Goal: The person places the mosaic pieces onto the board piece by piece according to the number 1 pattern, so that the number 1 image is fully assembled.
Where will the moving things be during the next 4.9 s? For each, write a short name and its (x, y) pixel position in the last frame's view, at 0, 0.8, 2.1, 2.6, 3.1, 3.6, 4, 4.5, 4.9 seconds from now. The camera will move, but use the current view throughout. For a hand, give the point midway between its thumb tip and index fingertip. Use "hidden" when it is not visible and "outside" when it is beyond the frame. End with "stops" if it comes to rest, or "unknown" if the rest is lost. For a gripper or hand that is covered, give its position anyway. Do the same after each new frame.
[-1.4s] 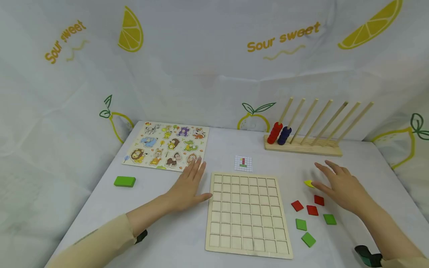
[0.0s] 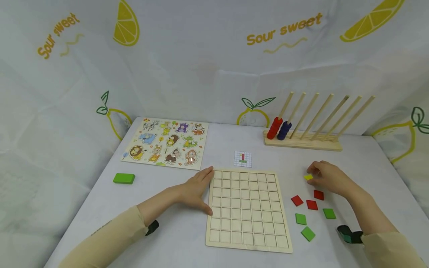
yellow mosaic tile: (308, 177) (308, 177) (260, 168) (241, 171) (235, 178) (235, 183) stops
right hand: (314, 180) (315, 180) (264, 170) (246, 174) (240, 179) (240, 184) stops

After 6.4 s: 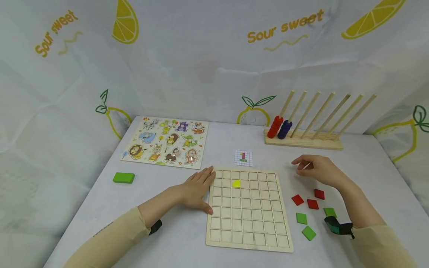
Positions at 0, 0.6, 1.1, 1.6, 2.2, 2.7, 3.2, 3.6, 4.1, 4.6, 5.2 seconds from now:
red square tile: (319, 194) (319, 194) (319, 194) (319, 194) (319, 193) (317, 189) (309, 181) (292, 178) (270, 178) (254, 179) (245, 181)
right hand: (300, 170) (314, 175) (316, 177) (322, 192) (322, 194) (321, 192) (313, 181) (298, 178) (275, 180) (259, 180) (250, 182)

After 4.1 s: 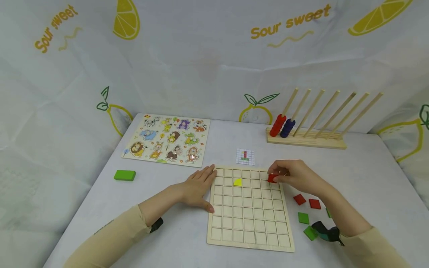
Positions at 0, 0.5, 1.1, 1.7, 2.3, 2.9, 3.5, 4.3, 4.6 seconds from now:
red square tile: (273, 178) (256, 178) (247, 180) stops
right hand: (277, 179) (261, 179) (252, 181) (251, 182) (251, 182) (252, 181) (270, 174) (296, 181) (300, 190)

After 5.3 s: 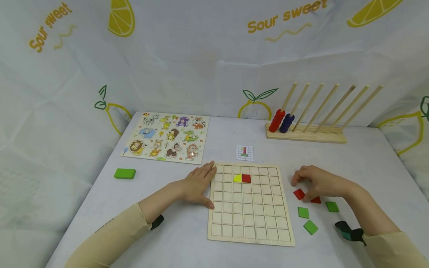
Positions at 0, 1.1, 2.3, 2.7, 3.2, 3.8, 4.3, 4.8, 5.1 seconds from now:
red square tile: (300, 194) (297, 187) (275, 182) (262, 181) (249, 184) (247, 188) stops
right hand: (303, 195) (303, 190) (280, 182) (267, 182) (254, 184) (253, 187) (252, 188) (257, 181) (270, 178)

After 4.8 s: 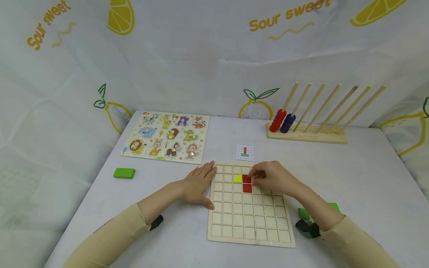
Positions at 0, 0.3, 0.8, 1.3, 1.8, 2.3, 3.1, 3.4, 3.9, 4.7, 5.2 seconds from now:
red square tile: (316, 199) (316, 199) (316, 199) (316, 199) (316, 199) (314, 197) (311, 194) (306, 191) (289, 184) (259, 188) (249, 192)
right hand: (257, 182) (271, 179) (297, 184) (314, 195) (319, 202) (320, 201) (317, 198) (312, 193) (294, 186) (264, 187) (256, 192)

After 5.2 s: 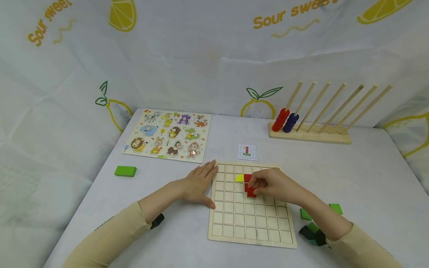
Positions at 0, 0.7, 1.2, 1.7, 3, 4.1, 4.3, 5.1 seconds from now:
right hand: (258, 193) (256, 198) (256, 199) (256, 199) (290, 192) (313, 216) stops

